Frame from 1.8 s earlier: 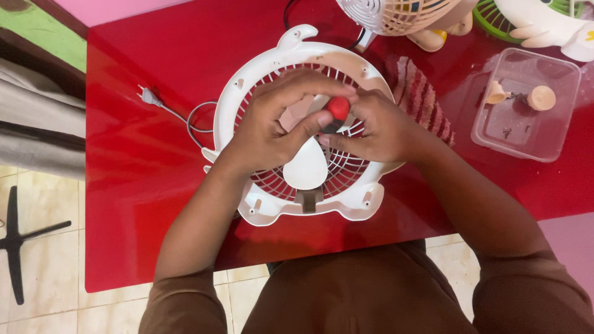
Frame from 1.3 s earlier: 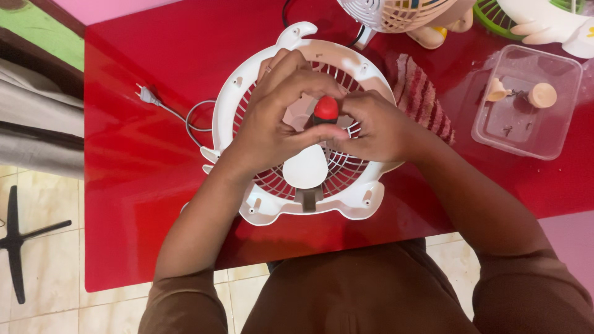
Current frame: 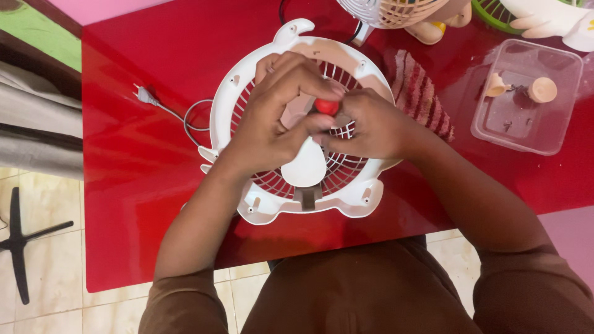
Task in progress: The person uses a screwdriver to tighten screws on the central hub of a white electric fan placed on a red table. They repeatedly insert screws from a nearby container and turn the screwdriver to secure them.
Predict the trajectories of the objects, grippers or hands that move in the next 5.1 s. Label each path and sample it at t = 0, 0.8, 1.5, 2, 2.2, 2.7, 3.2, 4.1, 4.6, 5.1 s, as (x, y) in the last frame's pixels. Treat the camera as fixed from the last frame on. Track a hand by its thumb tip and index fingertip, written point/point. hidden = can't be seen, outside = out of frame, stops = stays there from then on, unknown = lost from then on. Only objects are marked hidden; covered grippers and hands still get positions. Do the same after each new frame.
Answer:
left hand: (341, 128)/(328, 101) (343, 135)/(337, 103) (344, 129)/(341, 101) (337, 134)/(350, 90) (344, 145)/(358, 85) (334, 113)/(345, 94) (345, 134)/(357, 86) (335, 122)/(349, 90) (320, 102)/(337, 66) (338, 148)/(342, 99)
right hand: (320, 144)/(320, 130) (324, 144)/(325, 122) (317, 147)/(318, 129) (318, 143)/(320, 128) (319, 144)/(319, 118) (318, 145)/(315, 126) (315, 150)/(321, 131) (322, 138)/(323, 127) (336, 151)/(339, 149) (319, 138)/(320, 106)

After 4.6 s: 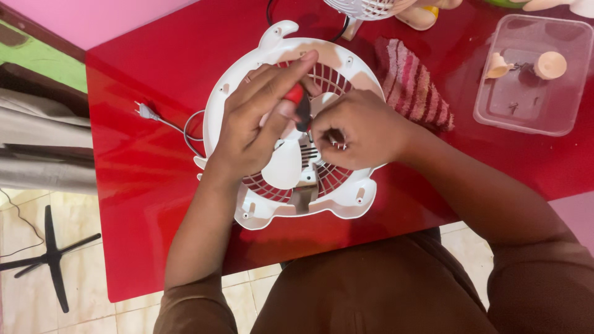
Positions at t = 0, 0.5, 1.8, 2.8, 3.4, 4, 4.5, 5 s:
left hand: (295, 104)/(308, 66) (319, 148)/(318, 98) (325, 117)/(315, 78) (289, 112)/(306, 89) (315, 122)/(299, 85) (298, 114)/(303, 84) (303, 114)/(303, 87) (293, 114)/(301, 89)
right hand: (326, 149)/(329, 147) (305, 139)/(303, 106) (313, 144)/(308, 126) (311, 141)/(313, 128) (313, 141)/(312, 127) (313, 142)/(307, 125) stops

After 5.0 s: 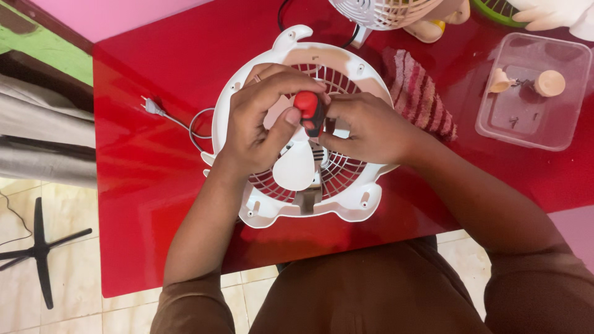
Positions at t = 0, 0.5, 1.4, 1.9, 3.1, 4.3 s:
left hand: (306, 115)/(315, 91) (324, 123)/(308, 90) (314, 122)/(319, 90) (315, 121)/(320, 90) (329, 128)/(306, 94) (326, 127)/(302, 95)

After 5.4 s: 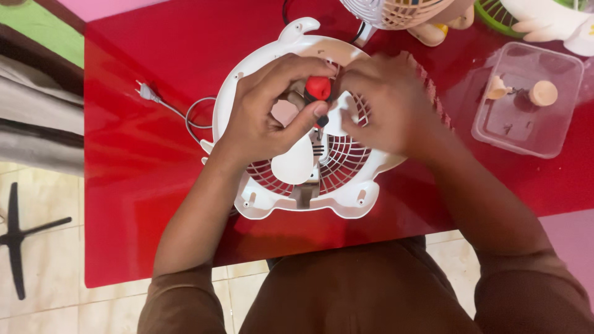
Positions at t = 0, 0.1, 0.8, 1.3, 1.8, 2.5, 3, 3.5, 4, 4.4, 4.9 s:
red and black screwdriver: (319, 100) (316, 99) (306, 104) (311, 107) (308, 108) (299, 110) (305, 112) (308, 110) (312, 115) (319, 128) (329, 130)
white three-blade fan propeller: (307, 125) (307, 125) (296, 127) (304, 119) (303, 119) (299, 118) (296, 121) (304, 118) (307, 121) (320, 121) (325, 120)
left hand: (326, 105)/(325, 75) (324, 103)/(322, 72) (313, 105)/(312, 79) (313, 112)/(321, 80) (310, 112)/(317, 78) (298, 111)/(299, 80) (303, 116)/(312, 81) (306, 117)/(316, 81) (309, 123)/(311, 91) (313, 136)/(318, 107) (314, 129)/(324, 113)
right hand: (346, 114)/(338, 92) (350, 103)/(344, 84) (337, 142)/(328, 130) (325, 147)/(325, 127) (327, 136)/(329, 128) (330, 147)/(332, 135) (316, 159)/(314, 132) (335, 157)/(337, 138) (333, 160)/(327, 132) (336, 149)/(335, 138) (339, 147)/(338, 140)

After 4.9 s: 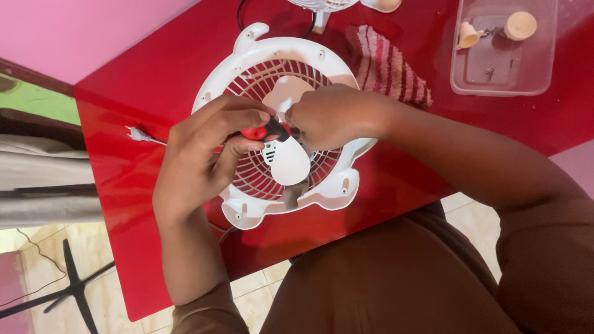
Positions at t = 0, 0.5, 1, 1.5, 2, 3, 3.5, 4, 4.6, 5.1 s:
red and black screwdriver: (272, 132) (277, 136) (271, 132) (270, 131) (272, 123) (274, 132) (274, 125) (265, 120) (261, 114) (248, 112)
white three-blade fan propeller: (283, 119) (280, 120) (277, 120) (274, 119) (278, 121) (280, 120) (280, 121) (279, 119) (276, 117) (270, 122)
left hand: (259, 135)/(259, 118) (250, 138)/(275, 118) (268, 148)/(285, 132) (258, 152)/(287, 130) (288, 141)/(258, 106) (284, 152)/(258, 111) (285, 145)/(260, 108) (268, 128)/(244, 104) (268, 119)/(228, 101) (248, 105)/(215, 95)
right hand: (309, 140)/(308, 133) (303, 132)/(307, 129) (295, 133)/(305, 132) (294, 133)/(304, 132) (297, 128)/(292, 128) (287, 104)/(284, 114) (276, 107)/(270, 119) (279, 107)/(266, 108) (271, 81)/(259, 92) (301, 58)/(281, 80)

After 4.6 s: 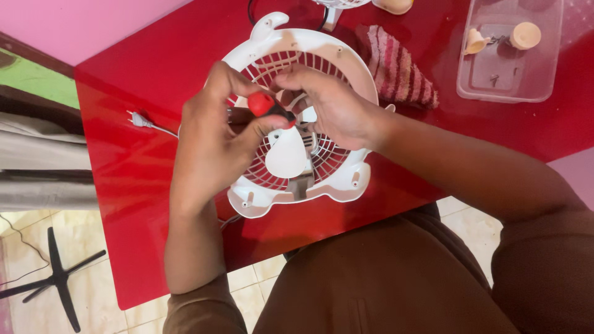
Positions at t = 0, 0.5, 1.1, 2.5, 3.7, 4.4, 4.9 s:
red and black screwdriver: (276, 110) (263, 108) (259, 107) (270, 104) (267, 110) stops
left hand: (282, 116)/(244, 95) (263, 101)/(231, 89) (258, 102)/(223, 88) (285, 113)/(255, 81) (294, 121)/(246, 91) (296, 122)/(252, 94) (297, 122)/(253, 92)
right hand: (286, 79)/(272, 90) (318, 57)/(294, 79) (294, 99)/(276, 103) (287, 137)/(292, 123) (281, 105)/(278, 113) (286, 99)/(273, 102) (292, 137)/(276, 113)

